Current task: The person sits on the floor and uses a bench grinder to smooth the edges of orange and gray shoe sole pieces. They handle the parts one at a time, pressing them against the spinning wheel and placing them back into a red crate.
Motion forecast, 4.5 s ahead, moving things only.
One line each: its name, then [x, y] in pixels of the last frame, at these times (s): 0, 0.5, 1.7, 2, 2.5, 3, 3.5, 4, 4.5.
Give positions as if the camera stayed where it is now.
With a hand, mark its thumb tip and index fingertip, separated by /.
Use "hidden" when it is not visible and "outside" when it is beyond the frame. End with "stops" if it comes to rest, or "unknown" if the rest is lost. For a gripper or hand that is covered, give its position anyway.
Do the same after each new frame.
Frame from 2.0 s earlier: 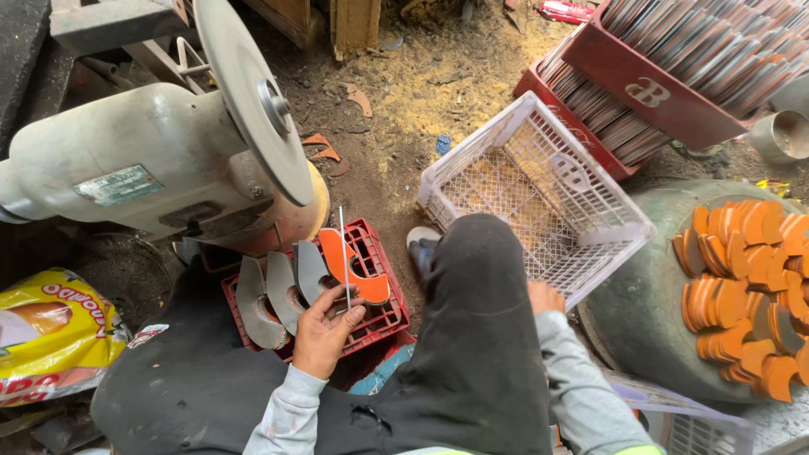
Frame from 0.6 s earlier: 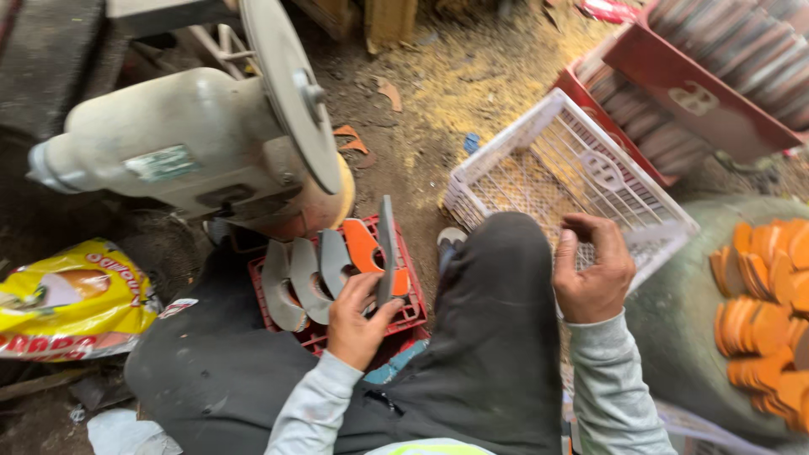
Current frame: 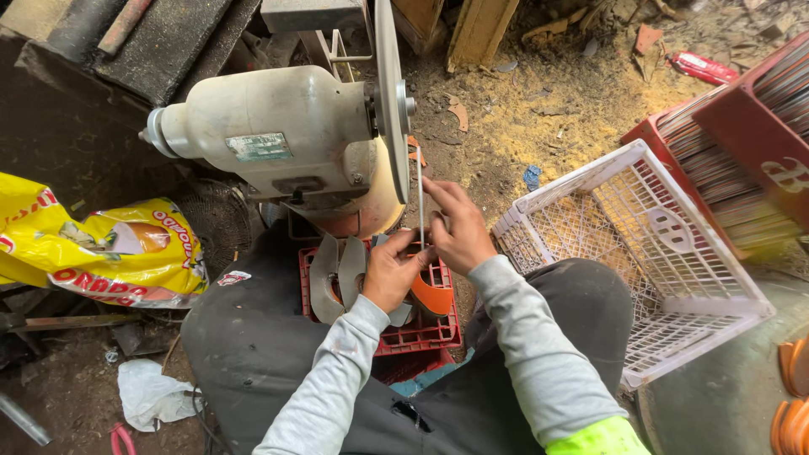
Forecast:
gray curved sole piece: [420, 200] [410, 191] [410, 190] [410, 207] [421, 197] [410, 177] [413, 217] [412, 183] [411, 182]
left hand: [434, 252]/[432, 232] [420, 234]/[420, 220] [424, 241]/[421, 221] [426, 260]/[424, 237] [429, 251]/[425, 228] [417, 220]/[421, 209] [427, 268]/[423, 248] [422, 232]/[425, 217] [420, 230]/[425, 217]
right hand: [441, 218]/[426, 181] [435, 202]/[413, 166] [435, 200]/[411, 164] [441, 220]/[417, 186] [444, 208]/[427, 179] [432, 195]/[414, 157] [443, 232]/[419, 202] [437, 202]/[418, 164] [434, 206]/[414, 167]

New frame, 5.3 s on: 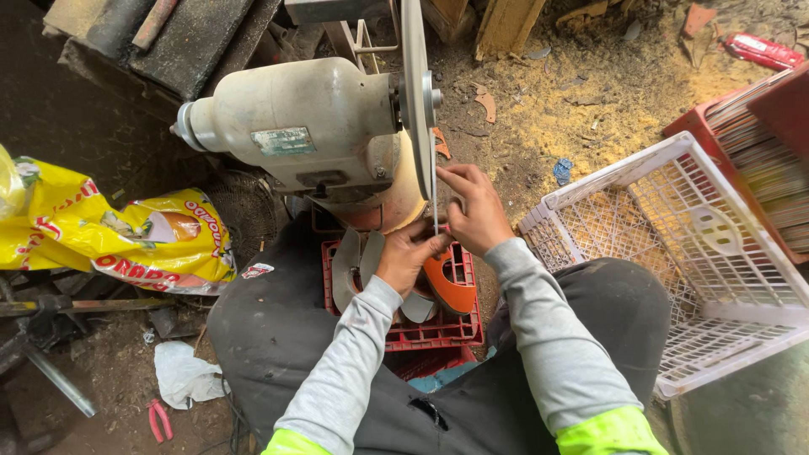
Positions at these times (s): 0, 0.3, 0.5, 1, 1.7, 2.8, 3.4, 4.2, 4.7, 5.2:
gray curved sole piece: [434, 187] [430, 178] [431, 184] [458, 273] [466, 264] [431, 189] [442, 230] [432, 204] [443, 220] [431, 201]
left hand: [445, 239]/[448, 222] [439, 223]/[443, 209] [438, 236]/[444, 222] [499, 342]/[475, 317] [441, 300]/[431, 262] [436, 230]/[443, 218] [449, 277]/[435, 250] [438, 248]/[444, 234] [447, 263]/[445, 239] [438, 247]/[445, 232]
right hand: [457, 202]/[439, 169] [453, 193]/[436, 158] [454, 202]/[434, 168] [479, 298]/[469, 263] [491, 255]/[481, 250] [459, 194]/[433, 162] [477, 224]/[453, 210] [459, 206]/[432, 177] [465, 211]/[444, 196] [457, 207]/[433, 179]

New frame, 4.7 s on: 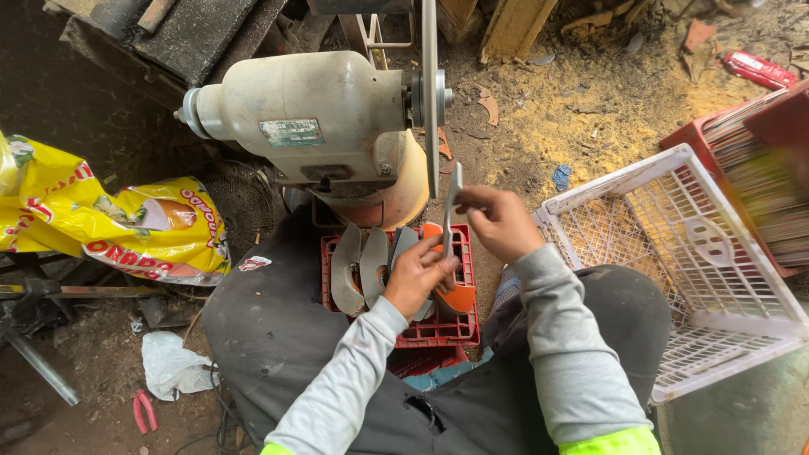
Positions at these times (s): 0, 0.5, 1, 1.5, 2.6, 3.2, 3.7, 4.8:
gray curved sole piece: [450, 220] [439, 201] [448, 228] [437, 203] [438, 195] [449, 245] [456, 239] [462, 288]
left hand: [453, 263]/[451, 239] [444, 247]/[451, 232] [453, 275]/[435, 244] [441, 248]/[448, 233] [443, 237]/[449, 222] [436, 297]/[420, 260] [447, 294]/[431, 252] [424, 311]/[433, 271]
right hand: [473, 212]/[453, 196] [465, 208]/[442, 178] [483, 227]/[459, 213] [463, 206]/[440, 179] [462, 192]/[440, 169] [496, 245]/[473, 241] [497, 228]/[479, 227] [475, 268]/[461, 263]

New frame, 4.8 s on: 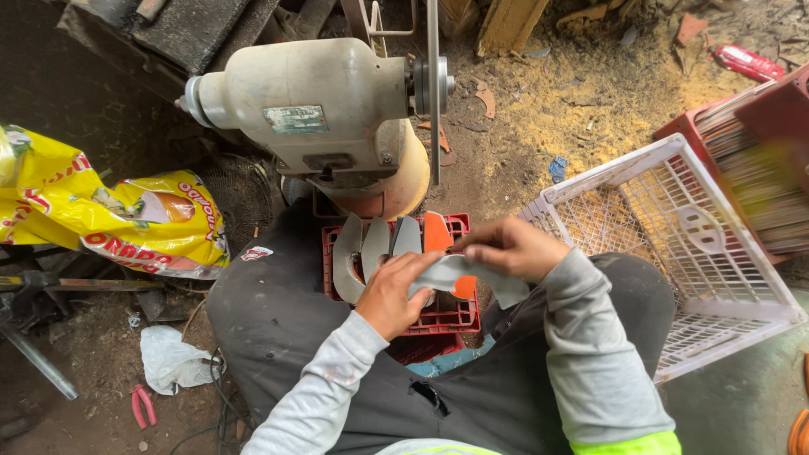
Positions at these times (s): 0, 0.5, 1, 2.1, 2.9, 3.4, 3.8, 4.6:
gray curved sole piece: [465, 270] [477, 214] [443, 173] [459, 197] [442, 191] [425, 258] [365, 255] [368, 252]
orange curved sole piece: [440, 243] [440, 243] [440, 243] [440, 243] [440, 243] [461, 275] [436, 271] [430, 260]
left hand: [428, 294]/[436, 254] [489, 267]/[466, 238] [449, 216]/[452, 204] [461, 254]/[458, 229] [448, 239]/[452, 224] [422, 315]/[406, 288] [382, 298]/[358, 282] [396, 292]/[382, 285]
right hand: [478, 250]/[464, 246] [488, 215]/[492, 215] [461, 178]/[451, 147] [482, 205]/[466, 178] [461, 204]/[447, 165] [456, 252]/[456, 252] [441, 267]/[450, 250] [442, 285]/[448, 260]

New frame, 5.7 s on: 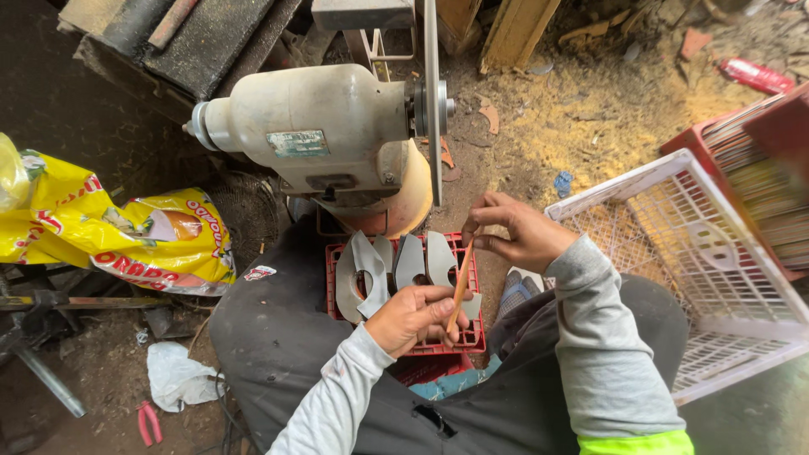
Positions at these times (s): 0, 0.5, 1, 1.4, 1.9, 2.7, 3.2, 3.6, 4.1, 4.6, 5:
orange curved sole piece: [461, 288] [448, 202] [439, 197] [449, 229] [441, 189] [460, 236] [444, 177] [445, 189] [468, 223] [444, 185] [460, 266]
left hand: [451, 301]/[472, 299] [452, 249]/[459, 232] [445, 238]/[455, 229] [453, 277]/[447, 250] [446, 230]/[455, 223] [455, 281]/[449, 251] [447, 221]/[453, 219] [447, 239]/[455, 239] [465, 271]/[458, 243] [446, 234]/[455, 233] [468, 317]/[461, 292]
right hand: [474, 246]/[467, 236] [454, 210]/[451, 176] [458, 200]/[443, 165] [456, 242]/[446, 217] [461, 199]/[447, 159] [476, 235]/[458, 209] [462, 190]/[446, 151] [463, 208]/[445, 165] [487, 217]/[468, 202] [463, 198]/[444, 161] [473, 286]/[449, 241]

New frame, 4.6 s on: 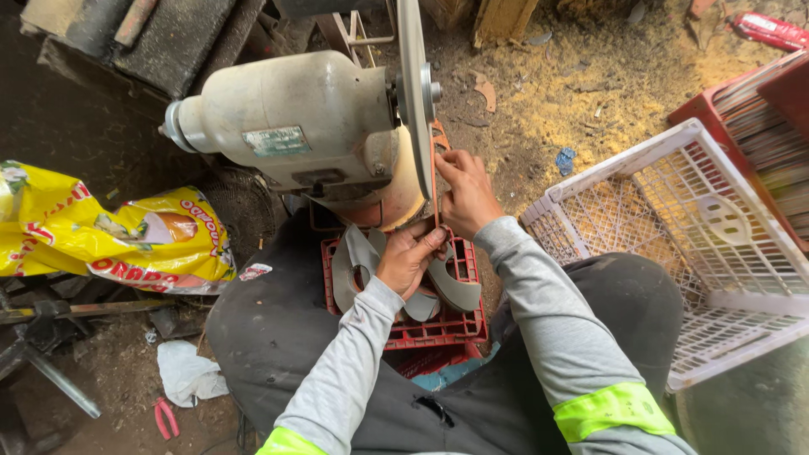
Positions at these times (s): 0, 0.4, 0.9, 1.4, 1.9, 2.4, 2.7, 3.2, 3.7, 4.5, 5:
orange curved sole piece: [435, 181] [454, 266] [478, 258] [464, 225] [435, 177] [442, 245] [452, 267] [470, 263] [460, 220] [434, 201] [452, 227]
left hand: [438, 233]/[448, 230] [465, 318]/[457, 291] [437, 304]/[415, 291] [476, 276]/[470, 258] [444, 219]/[451, 218] [451, 297]/[437, 264] [429, 309]/[412, 276] [452, 316]/[421, 266] [463, 272]/[463, 244] [438, 234]/[449, 233] [462, 272]/[464, 258]
right hand: [456, 193]/[434, 154] [468, 287]/[441, 240] [495, 267]/[486, 246] [463, 227]/[471, 204] [454, 184]/[439, 144] [480, 255]/[451, 221] [491, 259]/[472, 229] [491, 265]/[480, 235] [482, 195]/[467, 184] [457, 200]/[436, 170] [470, 216]/[453, 195]

